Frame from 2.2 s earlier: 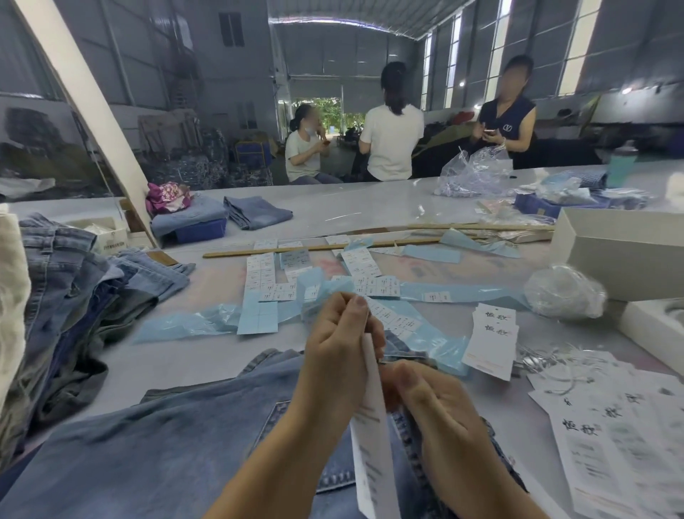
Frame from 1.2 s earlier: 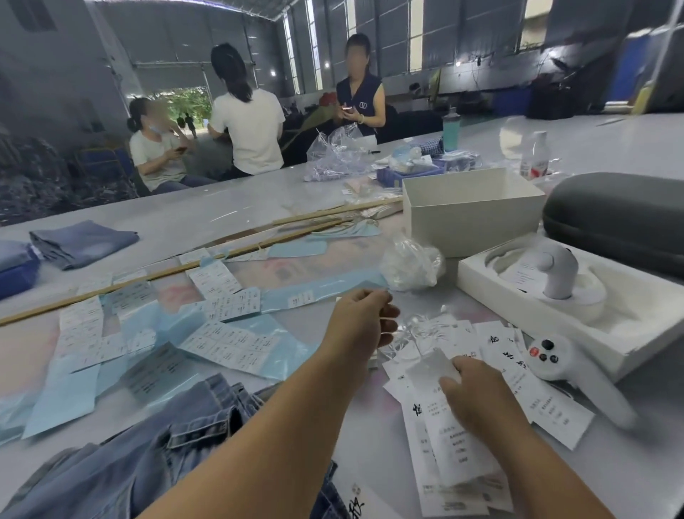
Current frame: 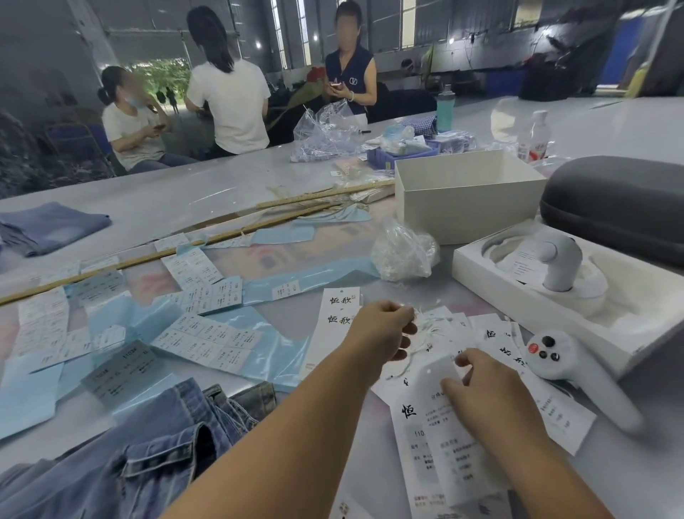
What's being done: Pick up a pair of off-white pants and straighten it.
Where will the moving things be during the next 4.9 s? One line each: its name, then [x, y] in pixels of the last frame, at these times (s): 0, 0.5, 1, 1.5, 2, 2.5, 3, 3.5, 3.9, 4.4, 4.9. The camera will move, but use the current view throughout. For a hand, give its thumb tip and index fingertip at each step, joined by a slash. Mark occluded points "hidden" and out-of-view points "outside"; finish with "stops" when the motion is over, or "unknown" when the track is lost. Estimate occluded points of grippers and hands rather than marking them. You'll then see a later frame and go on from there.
gray-blue jeans: [107, 465] [107, 465] outside outside outside [157, 493] outside outside outside outside outside
white paper hang tag: [454, 433] [449, 398] [449, 398] [449, 398] [449, 398] [449, 398] [449, 398] [449, 398] [449, 398] [449, 398] hidden
left hand: [410, 308]/[413, 320] [342, 257]/[336, 265] outside/[119, 500] outside/[48, 500] outside/[75, 462] [71, 441]/[23, 377] [117, 503]/[114, 498] outside outside/[20, 513] outside/[71, 505] outside
right hand: [447, 374]/[453, 353] [298, 410]/[331, 425] outside/[178, 512] outside outside/[105, 472] [160, 421]/[203, 374] [168, 435]/[185, 447] outside/[120, 492] outside/[142, 497] [47, 489]/[32, 453] outside

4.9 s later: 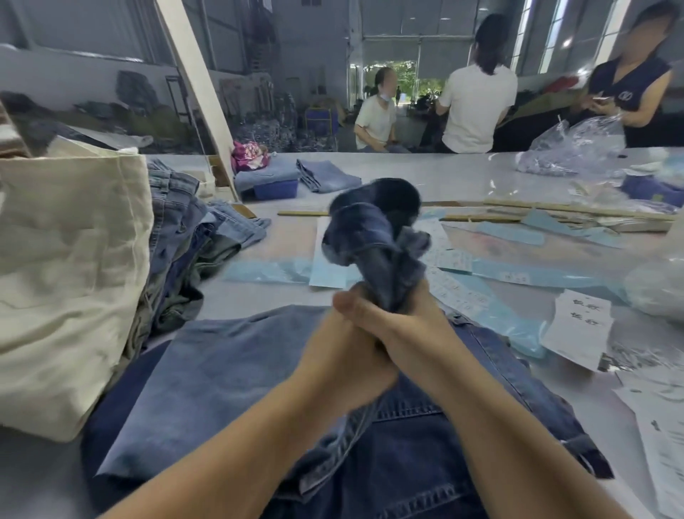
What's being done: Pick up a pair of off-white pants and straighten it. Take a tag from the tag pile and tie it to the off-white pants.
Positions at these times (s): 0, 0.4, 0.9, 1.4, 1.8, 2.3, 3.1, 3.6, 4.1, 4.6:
gray-blue jeans: [273, 369] [341, 355] [276, 231] [12, 196] outside [45, 250] [15, 253] [9, 263] [16, 261] [170, 202]
dark blue faded jeans: [411, 449] [411, 449] [411, 449] [411, 449] [411, 449] [411, 449] [411, 449] [411, 449] [411, 449] [323, 384]
left hand: [391, 337]/[397, 303] [377, 294]/[383, 278] [289, 261]/[316, 242] [42, 89]/[53, 76] outside [78, 224]/[20, 197] [85, 231]/[46, 199] [79, 227]/[43, 200] [163, 262]/[130, 250] [434, 346]/[418, 324]
right hand: [331, 296]/[360, 262] [423, 304]/[422, 291] [397, 270]/[369, 238] [194, 190]/[202, 153] [114, 170]/[138, 128] [97, 211]/[148, 178] [80, 246]/[72, 199] [81, 276]/[93, 233] [209, 323]/[220, 297] [434, 361]/[447, 339]

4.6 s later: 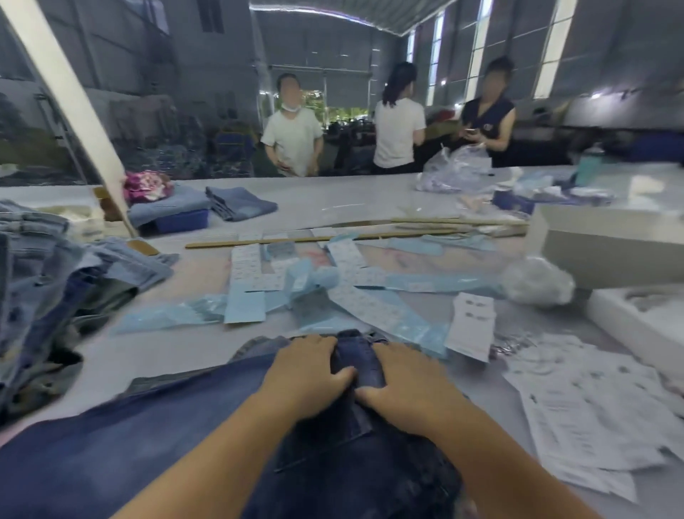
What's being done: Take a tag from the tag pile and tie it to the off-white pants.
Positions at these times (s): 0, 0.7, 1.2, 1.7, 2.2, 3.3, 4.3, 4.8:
dark blue faded jeans: [235, 439] [293, 426] [266, 428] stops
white paper hang tag: hidden [508, 486] [511, 503] [554, 436] [537, 450] [443, 495] [440, 486] [475, 496]
white tag string: hidden [448, 395] [459, 410] [451, 384] [447, 379] [448, 411] [453, 392] [443, 393]
left hand: [353, 368]/[338, 348] [371, 338]/[365, 324] [445, 385]/[448, 389] [444, 365]/[442, 372] [442, 359]/[445, 364] [427, 392]/[449, 392] [461, 384]/[454, 396] [444, 397]/[439, 402]
right hand: [353, 384]/[365, 358] [443, 396]/[452, 394] [472, 416]/[473, 409] unknown

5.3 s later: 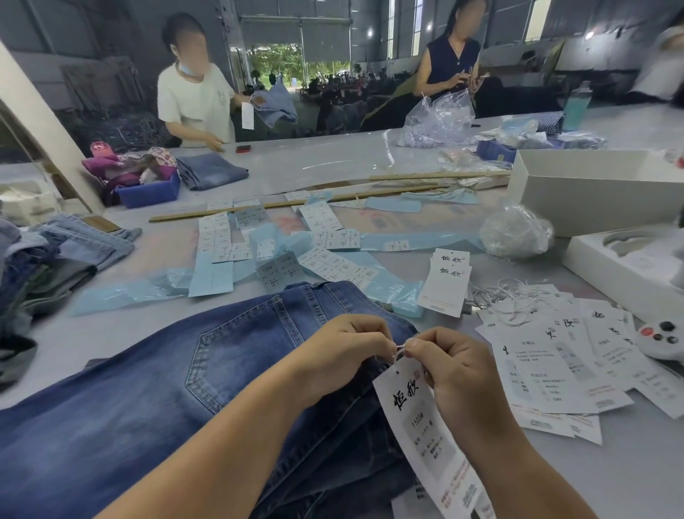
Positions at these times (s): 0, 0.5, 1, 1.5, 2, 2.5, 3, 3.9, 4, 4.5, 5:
dark blue faded jeans: [182, 407] [182, 407] [182, 407] [182, 407] [182, 407] [182, 407] [182, 407] [182, 407] [182, 407] [275, 384] [253, 384]
white paper hang tag: [430, 444] [423, 430] [421, 439] [429, 432] [411, 414] [486, 404] [543, 377] [541, 380] [541, 379] [535, 374] [535, 374]
white tag string: [399, 350] [393, 337] [394, 351] [393, 343] [387, 329] [434, 358] [526, 308] [538, 266] [521, 279] [496, 289] hidden
left hand: [396, 349]/[391, 360] [400, 343]/[384, 358] [395, 357]/[384, 366] [387, 346]/[377, 363] [363, 326]/[372, 340] [401, 328]/[402, 333] [513, 317]/[513, 327] [506, 317]/[487, 313] [501, 317]/[488, 314] [369, 290]/[344, 287] [296, 241]/[287, 244]
right hand: [407, 339]/[401, 361] [396, 325]/[392, 351] [399, 341]/[396, 363] [399, 336]/[396, 359] [428, 314]/[421, 336] [489, 319]/[482, 339] [543, 298]/[536, 313] [541, 239]/[534, 246] [521, 259]/[519, 262] [516, 284]/[501, 277] [412, 323]/[400, 315]

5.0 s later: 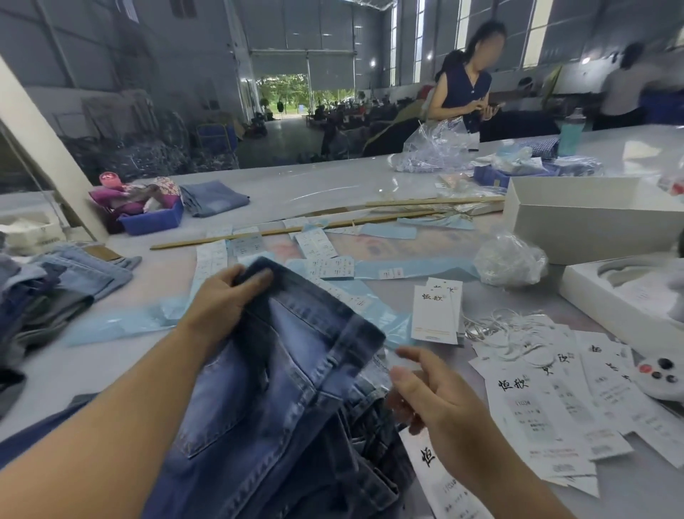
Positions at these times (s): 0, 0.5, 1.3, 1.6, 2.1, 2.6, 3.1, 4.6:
dark blue faded jeans: [230, 428] [154, 480] [112, 456] [84, 444] outside outside outside outside
left hand: [278, 278]/[272, 280] [256, 306]/[258, 311] [207, 332]/[215, 316] [163, 353]/[190, 331] outside outside outside [95, 299]/[116, 277]
right hand: [387, 368]/[379, 357] [257, 417]/[271, 406] [227, 416]/[186, 391] [226, 395]/[204, 388] [124, 309]/[138, 303] outside outside [164, 322]/[154, 292]

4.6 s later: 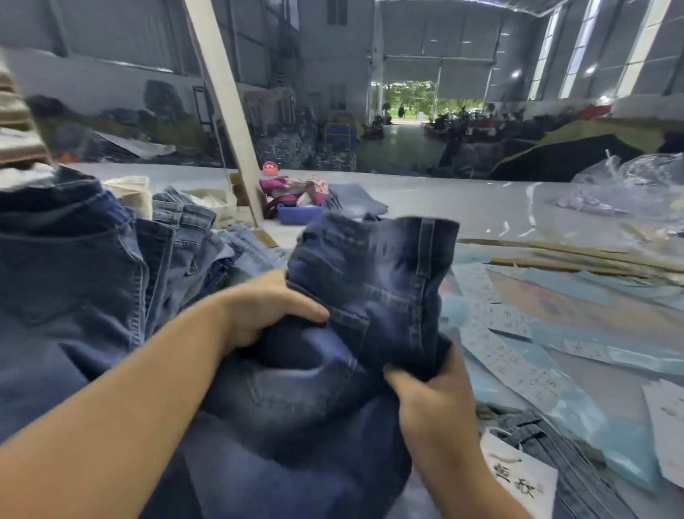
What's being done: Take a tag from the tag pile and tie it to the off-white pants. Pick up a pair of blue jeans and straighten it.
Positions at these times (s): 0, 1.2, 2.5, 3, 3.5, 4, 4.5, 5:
dark blue faded jeans: [315, 407] [253, 339] [236, 341] [235, 354] [236, 368] stops
white paper hang tag: [519, 477] [519, 477] [519, 477] [519, 477] [458, 514] [476, 509] outside outside
left hand: [325, 323]/[340, 300] [262, 336]/[237, 311] [268, 384]/[255, 353] [281, 394]/[279, 371] [492, 450]/[469, 456] [481, 451]/[473, 468] [501, 435]/[508, 423] [511, 449]/[520, 444]
right hand: [384, 368]/[392, 337] [265, 335]/[292, 305] [264, 387]/[305, 341] unknown

